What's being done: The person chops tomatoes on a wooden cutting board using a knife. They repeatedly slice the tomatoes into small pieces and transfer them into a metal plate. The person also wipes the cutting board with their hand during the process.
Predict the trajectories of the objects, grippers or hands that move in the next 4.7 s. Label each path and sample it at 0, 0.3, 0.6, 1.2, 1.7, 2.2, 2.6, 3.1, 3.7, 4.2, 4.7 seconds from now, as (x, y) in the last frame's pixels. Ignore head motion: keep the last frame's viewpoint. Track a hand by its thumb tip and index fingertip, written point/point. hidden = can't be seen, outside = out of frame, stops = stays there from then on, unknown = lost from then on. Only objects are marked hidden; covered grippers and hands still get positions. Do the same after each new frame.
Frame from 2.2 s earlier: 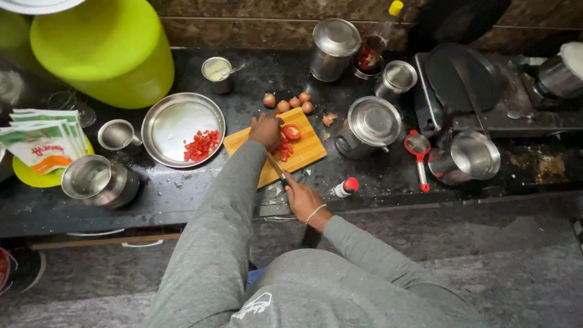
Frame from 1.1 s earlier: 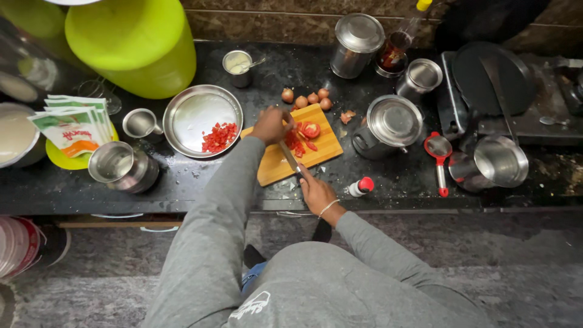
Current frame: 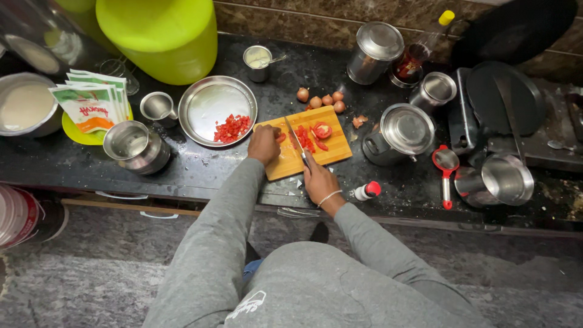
black-handled knife: (299, 145) (290, 139) (284, 135) (296, 145) (282, 136) (297, 150) (279, 134) (290, 158) (276, 134) (290, 159) (274, 138)
tomato slice: (281, 138) (282, 135) (280, 135) (280, 133) (277, 134) (279, 134) (274, 134) (274, 134) (269, 134) stops
left hand: (281, 137)/(280, 133) (282, 137)/(278, 135) (281, 136)/(278, 135) (278, 138)/(276, 133) (277, 135)/(274, 134) (275, 139)/(272, 135) (272, 138)/(269, 134) stops
right hand: (305, 169)/(307, 151) (295, 161)/(295, 144) (290, 154)/(288, 137) (305, 172)/(303, 152) (287, 154)/(284, 136) (306, 180)/(305, 157) (285, 155)/(283, 136) (299, 185)/(297, 164) (283, 156)/(280, 137) (302, 186)/(299, 166) (282, 158)/(279, 139)

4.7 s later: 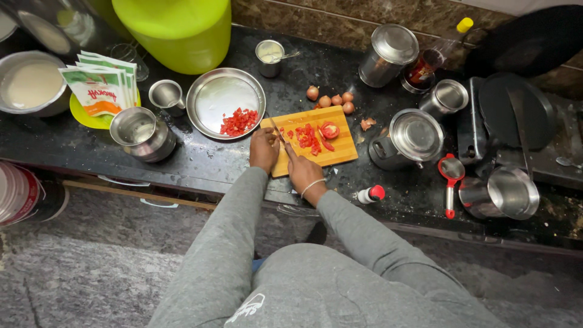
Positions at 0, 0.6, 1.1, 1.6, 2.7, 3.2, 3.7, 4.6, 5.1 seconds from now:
black-handled knife: (283, 142) (306, 161) (305, 162) (317, 168) (291, 144) (290, 141) (298, 152) (295, 164) (282, 141)
tomato slice: hidden (322, 137) (322, 137) hidden (282, 138) (283, 138) (280, 137) stops
left hand: (278, 140)/(276, 137) (271, 139)/(274, 130) (303, 131)/(300, 125) (322, 131)/(321, 133) (279, 142)/(279, 138) (281, 143)/(281, 138) (281, 139)/(275, 136) (276, 140)/(273, 136) (275, 141)/(273, 138)
right hand: (290, 162)/(288, 143) (313, 191)/(314, 171) (311, 184)/(313, 166) (323, 185)/(323, 167) (297, 167)/(298, 149) (294, 162)/(293, 145) (308, 181)/(307, 161) (303, 188)/(301, 168) (287, 161)/(286, 144)

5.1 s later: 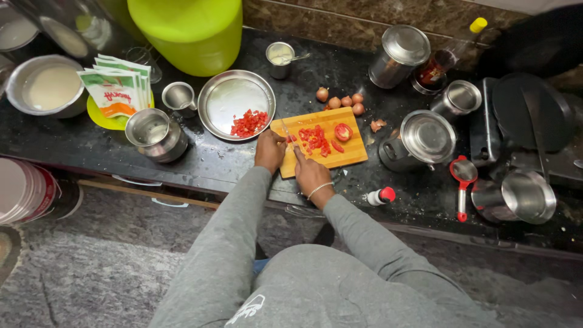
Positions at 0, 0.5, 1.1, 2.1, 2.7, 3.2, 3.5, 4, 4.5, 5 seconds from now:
black-handled knife: (292, 143) (307, 169) (290, 147) (321, 170) (298, 158) (308, 151) (306, 166) (310, 156) (300, 145) (299, 146)
tomato slice: (338, 147) (338, 147) (338, 147) (338, 147) (331, 132) (324, 118) (319, 109) (285, 130) (292, 139) (290, 138)
left hand: (285, 143)/(284, 140) (283, 143)/(282, 142) (284, 142)/(283, 140) (325, 144)/(325, 138) (347, 149)/(340, 144) (342, 151)/(340, 147) (320, 110)/(318, 107) (285, 130)/(282, 129) (291, 139)/(289, 137) (290, 137)/(288, 136)
right hand: (298, 164)/(297, 147) (313, 193)/(313, 173) (296, 170)/(295, 152) (324, 185)/(324, 169) (317, 194)/(321, 192) (320, 184)/(326, 186) (308, 182)/(308, 167) (315, 183)/(319, 165) (306, 171)/(307, 153) (307, 172)/(307, 156)

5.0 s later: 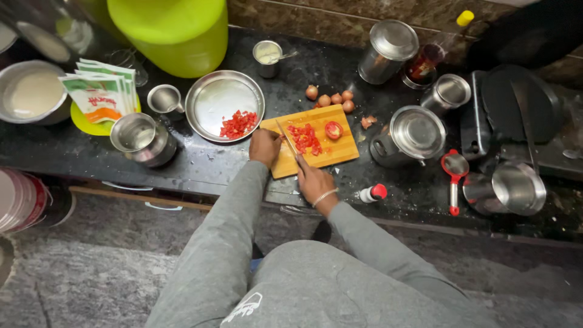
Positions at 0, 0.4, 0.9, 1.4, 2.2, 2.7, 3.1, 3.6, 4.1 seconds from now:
black-handled knife: (291, 145) (297, 146) (282, 140) (295, 149) (288, 155) (285, 148) (284, 150) (295, 156) (287, 148)
left hand: (281, 137)/(279, 136) (279, 140)/(279, 138) (279, 140)/(277, 136) (272, 140)/(272, 136) (270, 135)/(268, 131) (274, 140)/(266, 129) (273, 138)/(263, 131) (279, 140)/(275, 137) (276, 135)/(273, 133)
right hand: (300, 171)/(299, 155) (304, 173)/(305, 156) (290, 163)/(288, 145) (301, 174)/(301, 156) (298, 179)/(296, 161) (294, 174)/(292, 157) (292, 173)/(289, 154) (302, 179)/(301, 161) (297, 173)/(296, 156)

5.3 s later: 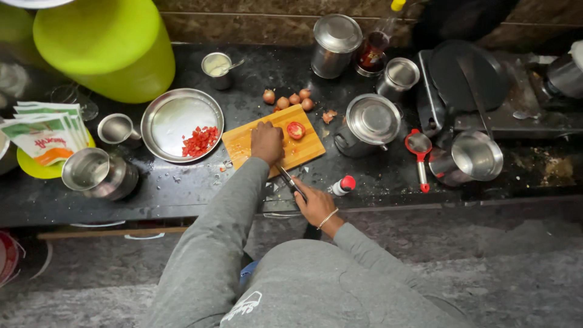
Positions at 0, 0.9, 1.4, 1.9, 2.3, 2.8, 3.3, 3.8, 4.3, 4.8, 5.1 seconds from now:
black-handled knife: (286, 176) (273, 155) (253, 153) (251, 153) (250, 152) (253, 149) (239, 133) (248, 142) (249, 140) (249, 146) (247, 148)
tomato half: (296, 130) (243, 149) (239, 143) (241, 144) (240, 143) (241, 140) (244, 142) (253, 151) (251, 145) (243, 139) (243, 140)
left hand: (282, 151)/(280, 139) (239, 147)/(234, 141) (238, 148)/(228, 137) (242, 152)/(231, 137) (237, 150)/(229, 133) (233, 139)/(233, 135) (234, 139)/(234, 135) (233, 137)/(231, 135) (244, 144)/(243, 139) (233, 139)/(227, 135) (233, 138)/(231, 132)
right hand: (296, 195)/(292, 176) (288, 183)/(288, 165) (265, 174)/(264, 156) (262, 172)/(260, 155) (261, 172)/(259, 154) (264, 169)/(261, 152) (252, 153)/(247, 135) (258, 164)/(256, 145) (259, 164)/(260, 146) (261, 170)/(260, 150) (262, 173)/(257, 153)

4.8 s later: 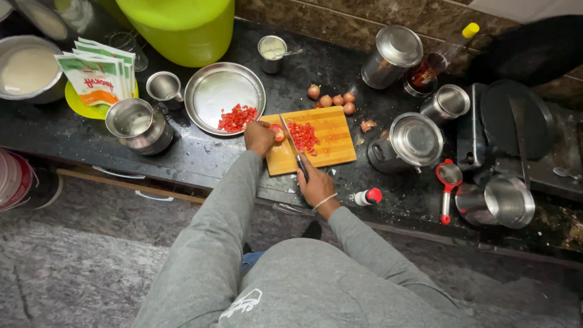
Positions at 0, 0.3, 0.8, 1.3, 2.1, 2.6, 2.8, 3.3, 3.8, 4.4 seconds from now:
black-handled knife: (292, 146) (289, 146) (287, 143) (283, 134) (300, 159) (282, 156) (284, 154) (282, 152) (286, 163) (289, 159)
tomato half: (277, 133) (277, 134) (278, 135) (278, 133) (265, 130) (264, 133) (264, 134) (264, 134) (259, 129) (254, 125)
left hand: (272, 133)/(267, 127) (274, 132)/(272, 126) (274, 131)/(272, 127) (274, 129)/(272, 128) (258, 130)/(256, 125) (259, 135)/(254, 131) (260, 135)/(255, 132) (261, 137)/(255, 134) (255, 132)/(249, 129) (251, 125)/(243, 123)
right hand: (298, 172)/(302, 151) (297, 175)/(298, 154) (293, 170)/(292, 152) (288, 158)/(287, 139) (304, 182)/(308, 165) (287, 180)/(290, 162) (288, 177)/(292, 160) (286, 176)/(289, 158) (293, 191)/(294, 169) (294, 179)/(295, 160)

